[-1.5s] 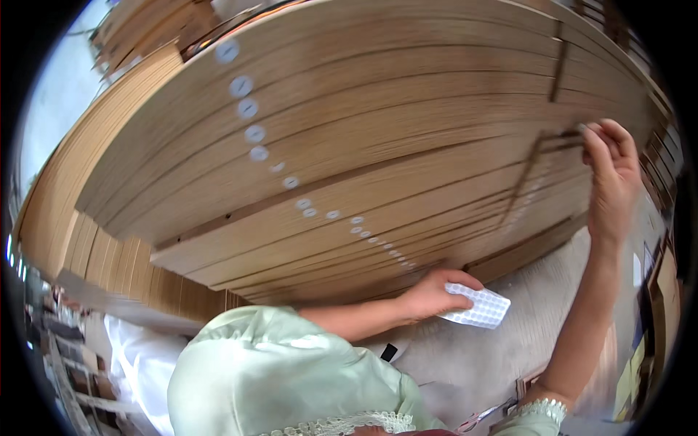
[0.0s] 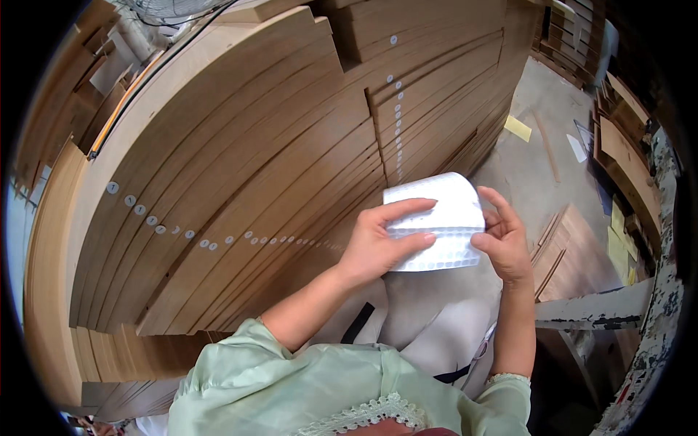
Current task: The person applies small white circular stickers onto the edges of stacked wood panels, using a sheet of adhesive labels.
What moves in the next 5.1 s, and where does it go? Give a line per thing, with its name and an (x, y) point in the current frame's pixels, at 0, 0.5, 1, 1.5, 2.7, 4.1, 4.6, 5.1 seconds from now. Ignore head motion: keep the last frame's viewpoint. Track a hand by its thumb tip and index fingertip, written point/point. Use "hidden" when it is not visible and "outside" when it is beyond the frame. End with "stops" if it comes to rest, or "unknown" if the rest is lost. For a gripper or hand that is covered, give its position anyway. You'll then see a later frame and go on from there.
white sheet of round stickers: (434, 221) (440, 222) (445, 237) (431, 249) (416, 247) (398, 234) (383, 243) (404, 238)
left hand: (433, 240)/(431, 205) (432, 230)/(435, 199) (423, 216)/(427, 213) (429, 231)/(435, 207) (390, 248)/(397, 220) (393, 235)/(398, 209) (387, 234)/(399, 206) (387, 247)/(393, 209)
right hand: (475, 232)/(476, 197) (468, 228)/(471, 207) (477, 225)/(474, 219) (441, 228)/(433, 215) (404, 34)/(413, 33) (412, 128)/(411, 121) (403, 235)/(401, 229) outside

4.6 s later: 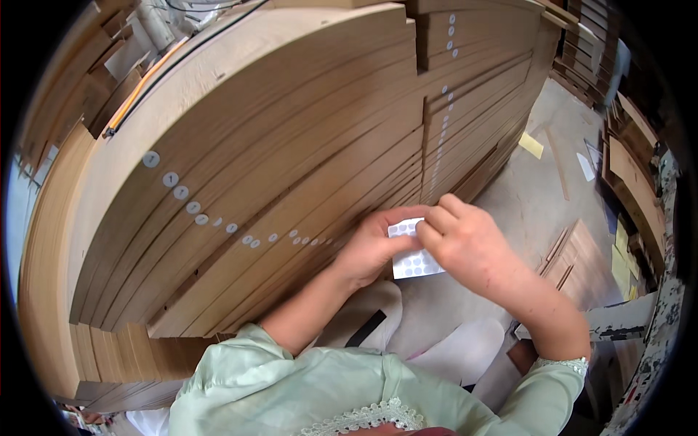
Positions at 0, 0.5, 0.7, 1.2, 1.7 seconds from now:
white sheet of round stickers: (418, 250) (436, 246) (433, 246) (433, 247) (473, 246)
left hand: (423, 241)/(433, 214) (421, 254)/(425, 218) (419, 254)/(422, 218) (422, 251)/(429, 221) (467, 245)/(472, 229)
right hand: (439, 242)/(438, 237) (456, 9)/(450, 8) (450, 7)/(454, 9) outside (524, 52)/(527, 51)

